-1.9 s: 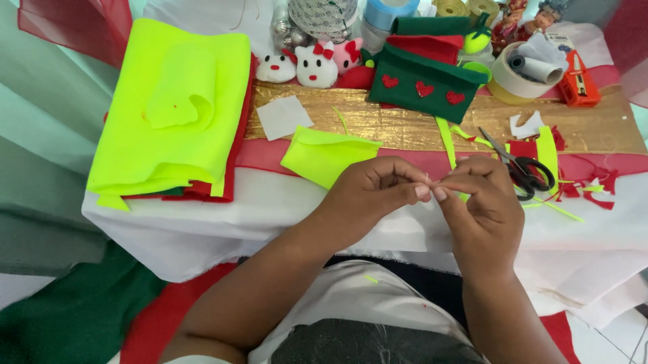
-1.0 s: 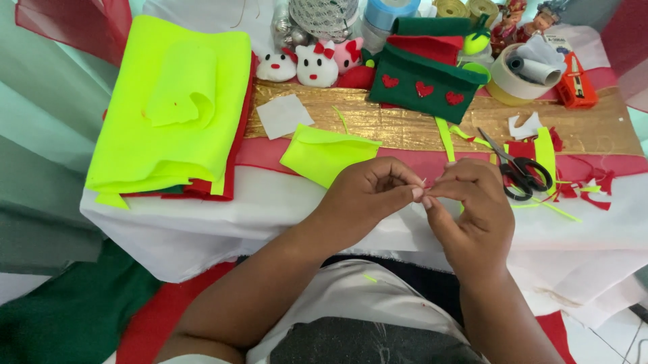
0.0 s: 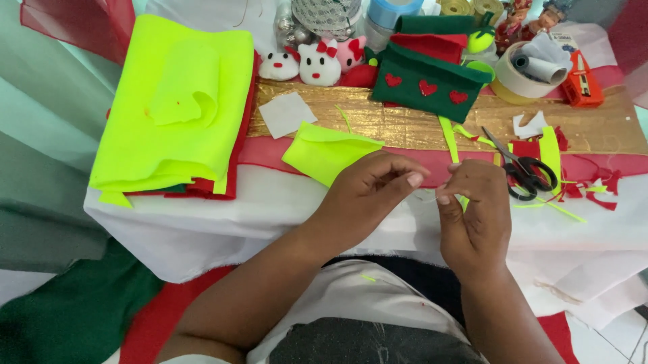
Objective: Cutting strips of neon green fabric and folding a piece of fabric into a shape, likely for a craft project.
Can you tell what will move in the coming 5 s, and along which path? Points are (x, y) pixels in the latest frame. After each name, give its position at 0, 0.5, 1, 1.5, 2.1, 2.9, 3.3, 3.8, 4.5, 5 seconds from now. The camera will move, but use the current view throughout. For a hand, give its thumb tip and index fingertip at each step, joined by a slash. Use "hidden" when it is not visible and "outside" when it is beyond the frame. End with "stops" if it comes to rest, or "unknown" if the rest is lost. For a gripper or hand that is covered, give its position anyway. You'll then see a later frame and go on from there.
needle with white thread: (436, 190) (431, 192) (421, 193) (425, 193) (434, 190) (438, 192) (437, 190) (439, 186) (427, 192) (427, 188)
left hand: (421, 178)/(428, 172) (423, 195)/(427, 191) (416, 190)/(417, 191) (411, 187)/(415, 190) (410, 186)/(411, 190) (409, 187)/(410, 190) (407, 185)/(408, 189) (422, 185)/(427, 191) (415, 184)/(425, 186) (422, 197)/(428, 180)
right hand: (447, 188)/(441, 191) (440, 190)/(434, 193) (412, 204)/(416, 197) (431, 197)/(427, 205) (455, 197)/(448, 208) (464, 199)/(456, 207) (467, 197)/(460, 202) (446, 196)/(445, 200) (406, 214)/(404, 219) (403, 214)/(403, 223)

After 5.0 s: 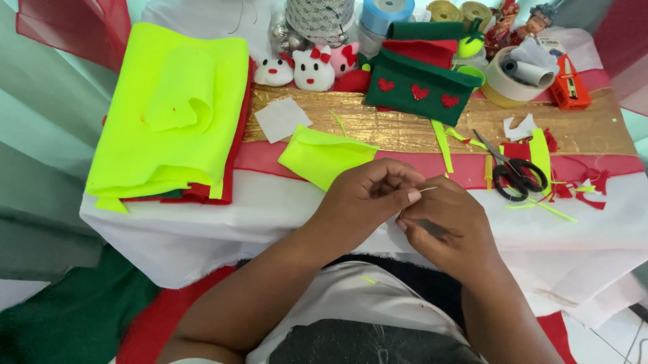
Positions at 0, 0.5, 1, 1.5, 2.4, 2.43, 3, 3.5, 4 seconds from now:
needle with white thread: (423, 190) (410, 193) (416, 207) (415, 195) (420, 191) (421, 190) (431, 195) (423, 207) (429, 207)
left hand: (419, 199)/(424, 182) (405, 182)/(407, 165) (401, 185)/(410, 173) (411, 192)/(417, 183) (405, 189)/(413, 168) (405, 189)/(413, 169) (416, 211)/(429, 188) (418, 215)/(433, 198) (415, 205)/(426, 198)
right hand: (400, 216)/(400, 225) (408, 211)/(405, 216) (431, 206)/(426, 203) (400, 219)/(400, 193) (445, 190)/(435, 192) (445, 190)/(435, 192) (446, 196)/(444, 193) (431, 199)/(431, 198) (442, 189)/(448, 175)

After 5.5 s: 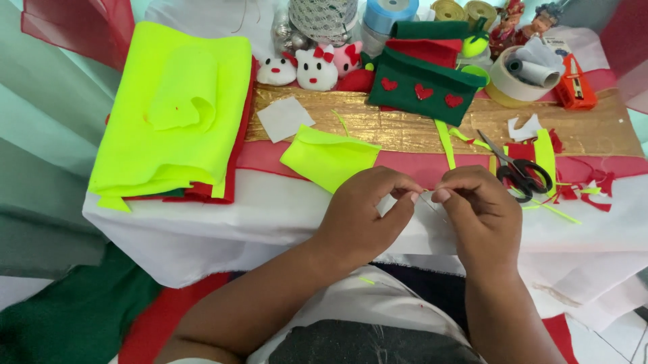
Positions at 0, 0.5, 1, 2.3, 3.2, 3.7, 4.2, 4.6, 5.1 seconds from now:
left hand: (411, 194)/(419, 190) (416, 193)/(415, 218) (423, 192)/(430, 208) (416, 191)/(420, 203) (420, 197)/(421, 207) (418, 195)/(421, 204) (418, 194)/(424, 199) (409, 186)/(419, 193) (408, 183)/(416, 190)
right hand: (442, 188)/(439, 189) (452, 184)/(453, 185) (432, 207)/(435, 203) (441, 197)/(435, 196) (437, 197)/(432, 198) (433, 194)/(428, 196) (432, 189)/(435, 188) (428, 193)/(424, 188) (426, 187)/(423, 180)

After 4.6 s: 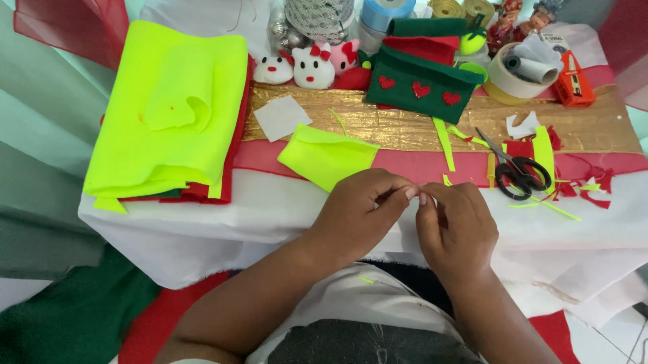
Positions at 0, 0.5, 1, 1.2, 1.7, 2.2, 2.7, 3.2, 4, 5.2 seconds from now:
left hand: (407, 184)/(417, 192) (406, 181)/(414, 189) (402, 180)/(412, 183) (411, 191)/(414, 186) (414, 195)/(417, 193) (411, 200)/(418, 194) (415, 199)/(418, 196) (414, 196)/(418, 193) (404, 193)/(408, 192) (411, 193)/(416, 201)
right hand: (427, 192)/(422, 186) (424, 185)/(421, 179) (429, 183)/(425, 182) (435, 184)/(431, 184) (432, 191)/(425, 192) (432, 196)/(426, 195) (432, 194)/(427, 193) (427, 194)/(423, 191) (444, 195)/(435, 206) (442, 194)/(432, 204)

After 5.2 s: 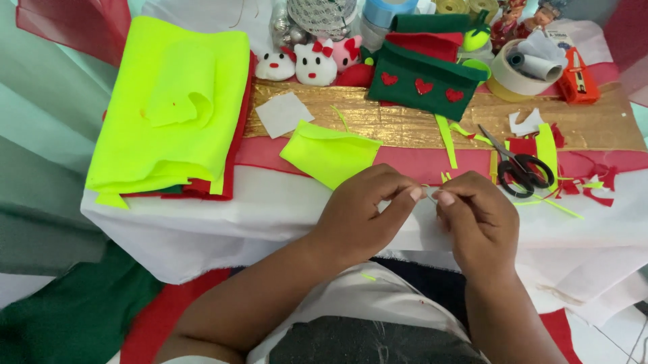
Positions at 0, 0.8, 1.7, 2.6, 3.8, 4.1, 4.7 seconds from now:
black-handled scissors: (515, 166) (515, 166) (515, 166) (515, 166) (531, 166) (615, 155) (456, 247)
left hand: (413, 190)/(418, 198) (418, 195)/(425, 194) (403, 182)/(410, 189) (414, 189)/(418, 201) (421, 198)/(431, 197) (423, 200)/(430, 200) (423, 192)/(429, 195)
right hand: (444, 191)/(434, 201) (411, 211)/(407, 221) (415, 218)/(398, 224) (443, 197)/(432, 203) (542, 182)/(553, 156) (578, 174)/(636, 120) (449, 274)/(447, 241)

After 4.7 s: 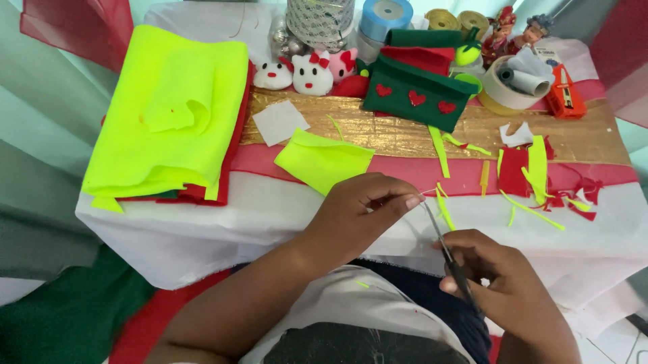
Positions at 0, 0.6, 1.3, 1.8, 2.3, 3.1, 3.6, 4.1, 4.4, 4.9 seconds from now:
needle with white thread: (426, 194) (422, 202) (421, 202) (424, 206) (422, 203) (485, 179) (497, 178) (488, 172) (496, 167) (475, 190)
black-handled scissors: (448, 255) (445, 254) (444, 255) (554, 181) (544, 168) stops
small folded neon green felt pouch: (325, 161) (325, 161) (325, 161) (325, 161) (325, 161) (325, 161) (325, 161) (342, 169) (414, 148) (434, 174)
left hand: (415, 200)/(421, 203) (415, 204)/(420, 206) (414, 204)/(418, 209) (413, 203)/(417, 207) (406, 196)/(414, 203) (420, 234)/(417, 241) (407, 250)/(424, 243) (317, 163)/(321, 131) (390, 145)/(396, 112) (405, 184)/(401, 136)
right hand: (441, 282)/(439, 249) (434, 275)/(433, 243) (431, 272)/(433, 243) (529, 191)/(571, 167) (487, 192)/(486, 182) (507, 171)/(502, 160) (506, 165)/(509, 141) (494, 169)/(492, 170) (487, 180)/(486, 180) (480, 184)/(473, 183)

